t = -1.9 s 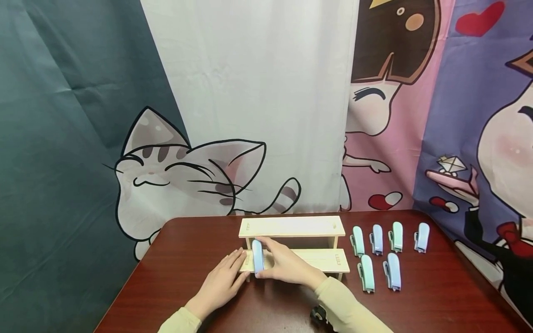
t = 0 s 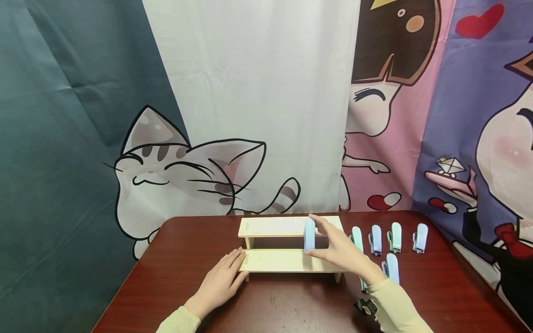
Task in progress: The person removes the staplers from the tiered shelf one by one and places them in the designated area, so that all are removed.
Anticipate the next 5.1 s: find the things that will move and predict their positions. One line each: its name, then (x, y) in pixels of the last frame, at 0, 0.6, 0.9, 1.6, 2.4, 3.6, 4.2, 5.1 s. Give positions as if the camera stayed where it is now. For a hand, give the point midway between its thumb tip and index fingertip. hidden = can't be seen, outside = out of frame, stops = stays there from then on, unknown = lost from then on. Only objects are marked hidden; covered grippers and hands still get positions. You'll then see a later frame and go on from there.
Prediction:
light blue stapler: (309, 235) (338, 232) (361, 231) (402, 239) (420, 254) (417, 264) stops
right hand: (307, 235) (337, 231) (360, 230) (400, 238) (418, 254) (415, 265) (415, 266) (419, 266)

